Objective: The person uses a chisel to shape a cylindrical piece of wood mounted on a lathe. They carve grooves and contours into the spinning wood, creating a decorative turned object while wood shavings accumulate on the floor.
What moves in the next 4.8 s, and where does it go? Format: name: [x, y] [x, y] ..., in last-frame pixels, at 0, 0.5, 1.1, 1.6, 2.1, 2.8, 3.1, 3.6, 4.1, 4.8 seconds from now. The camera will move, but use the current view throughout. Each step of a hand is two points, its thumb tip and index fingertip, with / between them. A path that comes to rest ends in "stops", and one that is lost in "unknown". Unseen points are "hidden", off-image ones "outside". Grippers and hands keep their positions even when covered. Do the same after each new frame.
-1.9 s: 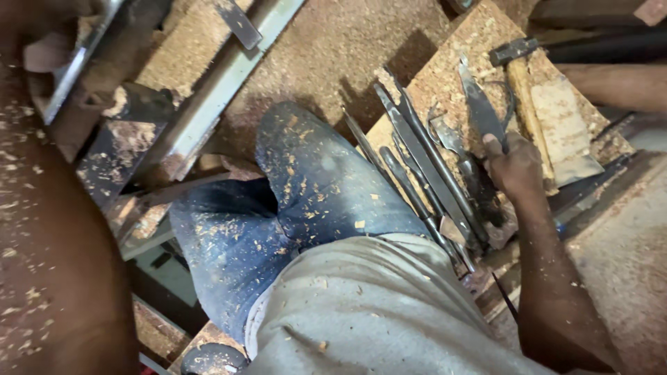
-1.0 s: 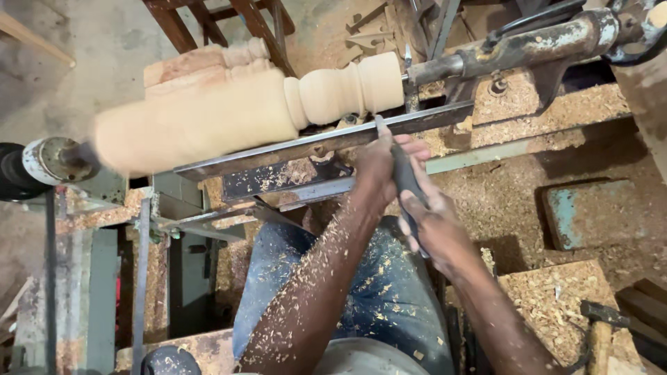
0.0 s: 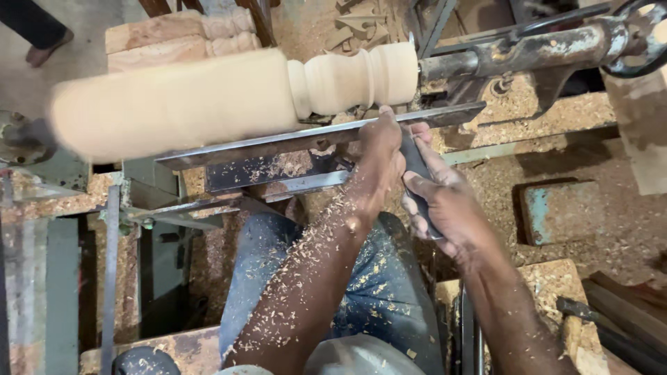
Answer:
flat pointed dark steel chisel: [414, 165] [408, 169] [408, 169] [430, 170] [430, 172] [437, 164] [429, 165] [410, 164] [430, 164] [420, 160]
left hand: [384, 105]/[403, 120] [393, 108]/[407, 122] [396, 110]/[414, 130] [392, 110]/[416, 126] [405, 109]/[428, 131] [391, 103]/[412, 121] [395, 99]/[419, 121] [404, 99]/[418, 124] [402, 98]/[417, 113] [389, 101]/[406, 120]
right hand: [411, 179]/[417, 142] [401, 183]/[415, 141] [396, 186]/[415, 143] [424, 186]/[428, 145] [429, 190]/[433, 157] [439, 177]/[438, 141] [429, 182]/[436, 145] [406, 181]/[428, 142] [428, 180]/[436, 141] [422, 179]/[428, 142]

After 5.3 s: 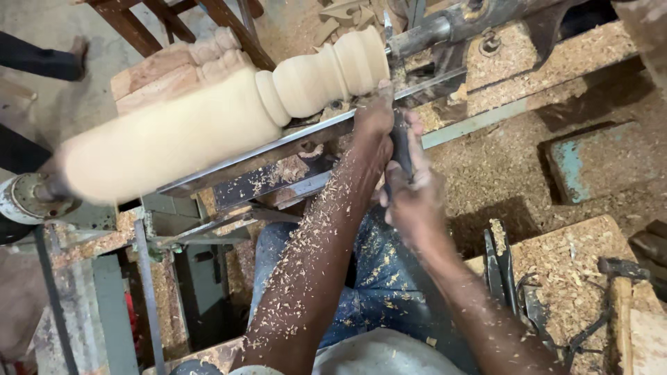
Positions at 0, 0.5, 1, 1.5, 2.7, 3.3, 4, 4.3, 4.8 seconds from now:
flat pointed dark steel chisel: [399, 146] [413, 141] [406, 139] [410, 135] [400, 147] [398, 146] [400, 145] [422, 140] [405, 150]
left hand: [385, 83]/[397, 93] [385, 79]/[405, 98] [372, 78]/[393, 99] [372, 81]/[386, 93] [355, 95]/[389, 108] [371, 87]/[401, 112] [373, 85]/[401, 107] [358, 92]/[386, 104] [363, 91]/[388, 104]
right hand: [391, 169]/[407, 123] [407, 163]/[417, 121] [403, 161]/[407, 124] [410, 155]/[412, 116] [398, 166]/[400, 126] [390, 169]/[405, 127] [398, 171]/[404, 132] [423, 153]/[412, 120] [404, 168]/[408, 128]

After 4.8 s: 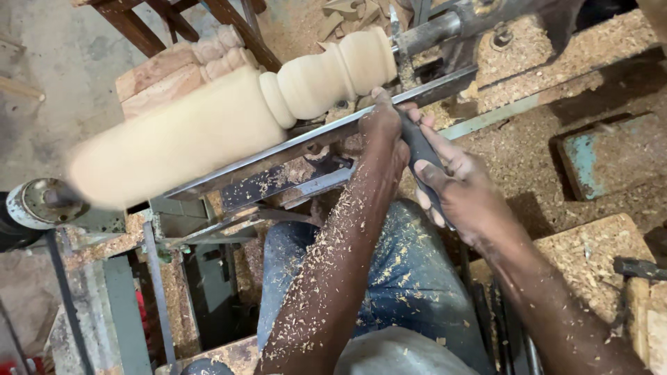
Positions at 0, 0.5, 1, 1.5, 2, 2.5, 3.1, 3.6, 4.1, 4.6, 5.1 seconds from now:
flat pointed dark steel chisel: [419, 149] [413, 148] [426, 141] [418, 140] [424, 142] [442, 130] [424, 136] [425, 138] [447, 123] [440, 130] [433, 135]
left hand: [374, 88]/[400, 101] [390, 85]/[414, 104] [390, 87]/[427, 101] [390, 78]/[417, 104] [398, 82]/[420, 99] [387, 80]/[414, 94] [397, 81]/[422, 98] [405, 79]/[422, 99] [393, 91]/[405, 95] [386, 83]/[409, 93] [396, 81]/[410, 91]
right hand: [419, 170]/[423, 127] [408, 172]/[419, 132] [429, 165]/[434, 124] [412, 163]/[423, 118] [420, 163]/[424, 121] [441, 147]/[438, 113] [423, 159]/[427, 117] [423, 164]/[432, 123] [451, 135]/[438, 103] [440, 147]/[434, 112] [432, 153]/[432, 113]

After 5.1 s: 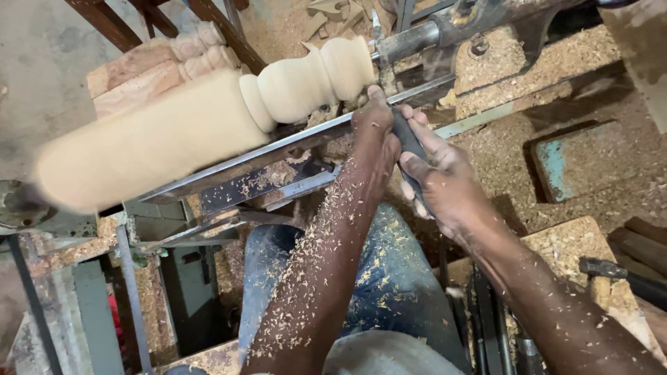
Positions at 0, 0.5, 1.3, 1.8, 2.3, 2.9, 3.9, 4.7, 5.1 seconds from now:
flat pointed dark steel chisel: [407, 141] [398, 140] [406, 131] [422, 125] [426, 124] [412, 128] [416, 125] [414, 135] [408, 136]
left hand: [373, 86]/[387, 97] [381, 92]/[397, 99] [380, 80]/[401, 99] [300, 45]/[323, 59] [309, 51]/[330, 61] [386, 93]/[401, 100] [379, 100]/[387, 101] [364, 89]/[386, 103] [371, 85]/[400, 105]
right hand: [403, 159]/[405, 119] [392, 156]/[401, 118] [403, 153]/[407, 118] [454, 133]/[453, 92] unknown

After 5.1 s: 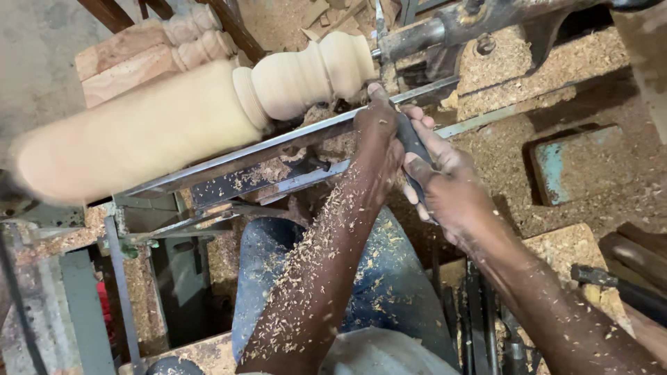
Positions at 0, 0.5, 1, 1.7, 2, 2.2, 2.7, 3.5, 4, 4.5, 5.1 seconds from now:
flat pointed dark steel chisel: [411, 141] [403, 142] [416, 135] [409, 138] [410, 137] [410, 138] [412, 136] [414, 136] [583, 281] [553, 297] [564, 277]
wide gouge with black handle: [514, 349] [514, 349] [514, 349] [514, 349] [514, 349] [514, 349] [514, 349] [514, 349] [514, 349] [514, 349] [547, 333]
left hand: [373, 83]/[404, 105] [384, 87]/[410, 110] [373, 91]/[385, 96] [381, 88]/[393, 99] [383, 88]/[395, 98] [381, 88]/[391, 98] [379, 86]/[389, 100] [383, 86]/[396, 99] unknown
right hand: [409, 163]/[413, 124] [398, 166]/[405, 130] [418, 150]/[414, 122] [410, 162]/[414, 122] [413, 167]/[415, 125] [409, 161]/[413, 121] [410, 159]/[412, 119] [411, 161]/[416, 117] [577, 302]/[570, 291] [550, 315]/[554, 312] [530, 309]/[541, 286]

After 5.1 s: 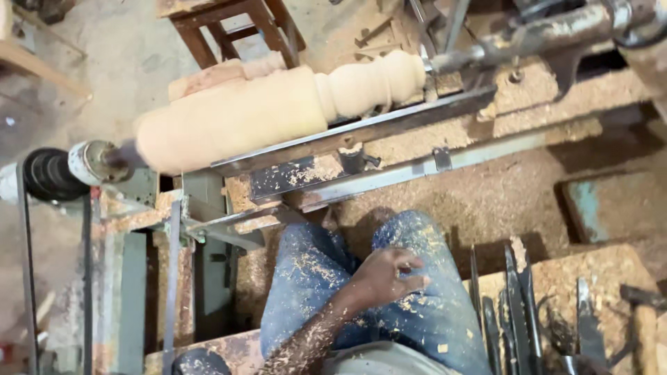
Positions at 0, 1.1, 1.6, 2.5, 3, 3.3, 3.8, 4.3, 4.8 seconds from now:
wide gouge with black handle: [568, 356] [379, 163] [388, 155] [392, 152] [384, 154] [378, 156] [361, 161] [334, 170] [311, 177]
left hand: [428, 285]/[419, 269] [365, 129]/[387, 135] [378, 129]/[388, 127] [371, 128]/[387, 131] [370, 131]/[385, 131] [371, 131]/[384, 133] [369, 127]/[383, 134] [367, 129]/[383, 143] [374, 132]/[382, 148]
right hand: [550, 344]/[560, 324] [392, 177]/[390, 157] [406, 170]/[404, 148] [417, 173]/[412, 153] [404, 175]/[403, 153] [395, 181]/[393, 156] [376, 175]/[374, 147] [356, 165]/[350, 190] [343, 171]/[327, 194]

